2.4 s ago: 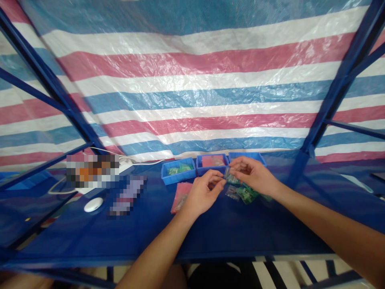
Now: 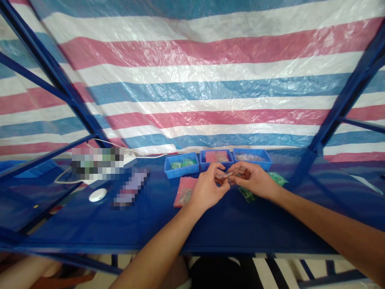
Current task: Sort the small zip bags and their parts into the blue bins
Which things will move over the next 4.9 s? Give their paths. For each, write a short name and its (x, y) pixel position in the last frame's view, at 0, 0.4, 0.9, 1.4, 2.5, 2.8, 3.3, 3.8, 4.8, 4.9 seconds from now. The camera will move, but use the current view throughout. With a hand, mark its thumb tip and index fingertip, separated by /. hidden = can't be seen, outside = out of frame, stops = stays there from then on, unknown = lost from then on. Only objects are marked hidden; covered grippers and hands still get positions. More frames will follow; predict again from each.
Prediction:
clear zip bag of small parts: (229, 176) (230, 178) (229, 175) (230, 174) (230, 172) (229, 173) (229, 173) (245, 157) (248, 157) (248, 157)
pink zip bag of metal parts: (186, 193) (186, 193) (186, 193) (186, 193) (186, 193) (186, 193) (186, 193) (186, 193) (197, 204) (196, 205)
left hand: (227, 182)/(227, 171) (229, 185)/(229, 172) (228, 179)/(227, 168) (234, 179)/(233, 169) (236, 181)/(231, 171) (228, 175)/(228, 174) (224, 170)/(221, 167) (218, 177)/(221, 177) (212, 184)/(212, 180) (207, 183)/(211, 180)
right hand: (231, 180)/(229, 173) (232, 183)/(228, 176) (231, 180)/(230, 173) (233, 182)/(232, 170) (232, 175)/(232, 171) (235, 172)/(231, 170) (233, 173)/(233, 171) (248, 156)/(248, 157) (244, 158)/(245, 152) (244, 158)/(244, 152)

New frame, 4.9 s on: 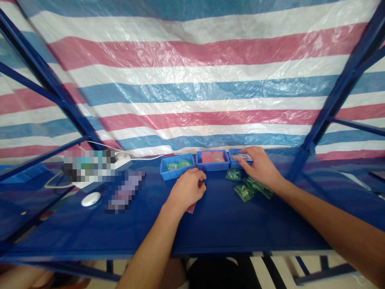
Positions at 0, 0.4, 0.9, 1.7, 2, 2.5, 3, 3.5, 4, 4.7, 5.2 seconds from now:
pink zip bag of metal parts: (191, 206) (193, 202) (216, 203) (227, 177) (224, 177) (225, 176) (225, 174) (224, 173) (225, 171) (230, 165) (219, 167)
left hand: (203, 184)/(207, 181) (202, 173)/(209, 170) (230, 186)/(237, 184) (220, 174)/(220, 160) (220, 174)/(218, 165) (222, 177)/(223, 170) (217, 174)/(216, 161) (227, 181)/(225, 174) (221, 174)/(222, 173) (220, 173)/(216, 173) (216, 170)/(218, 171)
right hand: (239, 159)/(239, 153) (239, 159)/(238, 153) (227, 197)/(219, 168) (229, 176)/(228, 165) (227, 178)/(228, 173) (227, 179)/(226, 175) (227, 177)/(230, 176) (228, 177)/(225, 174) (230, 172)/(227, 161) (232, 167)/(233, 164) (231, 168)/(229, 163)

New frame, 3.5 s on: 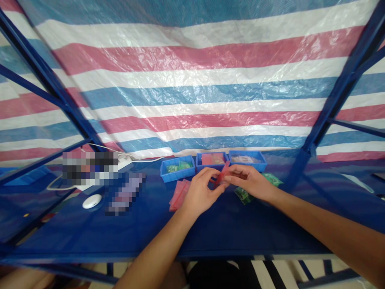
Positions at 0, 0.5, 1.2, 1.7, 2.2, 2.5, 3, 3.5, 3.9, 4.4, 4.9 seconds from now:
pink zip bag of metal parts: (223, 176) (224, 174) (228, 168) (218, 170) (225, 171) (224, 168) (220, 169) (225, 169) (224, 170) (223, 172) (223, 175)
left hand: (227, 184)/(225, 177) (221, 176)/(222, 175) (220, 175)/(216, 176) (216, 173)/(218, 173) (216, 172)/(215, 169) (227, 182)/(226, 173) (218, 173)/(220, 176) (216, 172)/(214, 166) (225, 180)/(227, 175) (219, 176)/(224, 173) (218, 174)/(220, 170)
right hand: (228, 179)/(224, 177) (229, 174)/(227, 163) (232, 169)/(233, 167) (231, 170)/(229, 165) (231, 171)/(231, 171) (229, 175)/(228, 173) (231, 169)/(231, 162) (232, 170)/(232, 169) (229, 175)/(222, 177) (233, 166)/(229, 166) (228, 175)/(226, 172)

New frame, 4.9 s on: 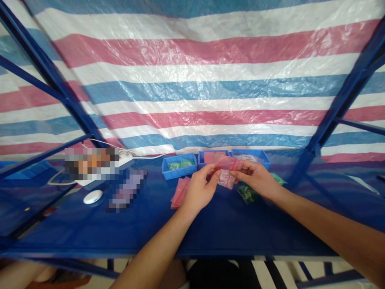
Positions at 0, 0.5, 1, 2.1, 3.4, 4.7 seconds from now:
pink zip bag of metal parts: (226, 173) (226, 168) (235, 158) (212, 157) stops
green zip bag of parts: (278, 179) (278, 179) (278, 179) (278, 179) (278, 180) (232, 182)
green zip bag of parts: (247, 193) (247, 193) (247, 193) (247, 193) hidden (210, 198)
green zip bag of parts: hidden hidden (257, 185) (257, 185) hidden (222, 191)
left hand: (221, 172)/(223, 167) (225, 176)/(217, 163) (218, 171)/(209, 159) (220, 176)/(221, 174) (282, 197)/(284, 187) (229, 185)/(229, 181)
right hand: (231, 173)/(229, 170) (233, 173)/(229, 166) (239, 158)/(240, 140) (216, 160)/(216, 160) (252, 155)/(251, 157) (236, 188)/(229, 181)

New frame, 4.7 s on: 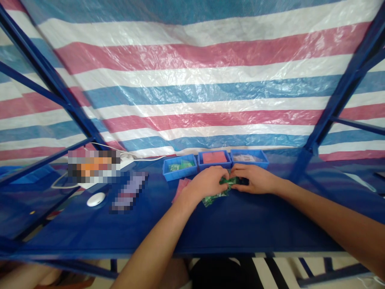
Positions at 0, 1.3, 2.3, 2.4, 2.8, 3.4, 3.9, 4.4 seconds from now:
green zip bag of parts: (231, 182) (231, 169) (230, 170) (230, 170) (232, 168) (230, 170) stops
left hand: (228, 186)/(228, 181) (233, 177)/(233, 170) (229, 173)/(227, 165) (229, 173)/(227, 165) (234, 178)/(233, 163) (226, 171)/(227, 162) (234, 177)/(234, 169) (230, 173)/(228, 164)
right hand: (235, 189)/(229, 182) (232, 171)/(238, 167) (233, 173)/(233, 167) (233, 173)/(233, 166) (234, 169)/(237, 166) (234, 170)/(234, 166) (233, 172)/(230, 172) (232, 172)/(232, 170)

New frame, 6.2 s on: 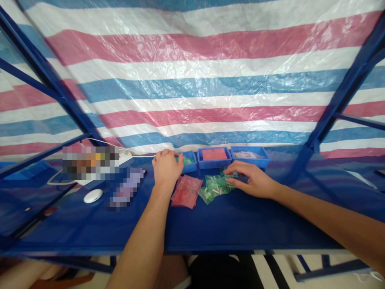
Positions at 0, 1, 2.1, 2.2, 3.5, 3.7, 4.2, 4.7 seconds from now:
green zip bag of parts: (229, 175) (229, 172) (227, 168) (227, 168) (233, 168) (233, 165) (230, 169) (230, 172)
left hand: (182, 155)/(180, 157) (229, 178)/(228, 166) (228, 172)/(227, 162) (227, 172)/(227, 161) (228, 169)/(227, 166) (230, 173)/(230, 161) (228, 169)/(230, 167) (236, 181)/(236, 162)
right hand: (230, 182)/(224, 175) (236, 169)/(233, 170) (233, 171)/(229, 159) (232, 171)/(230, 159) (233, 169)/(232, 166) (235, 165)/(232, 152) (235, 165)/(233, 170) (234, 165)/(237, 171)

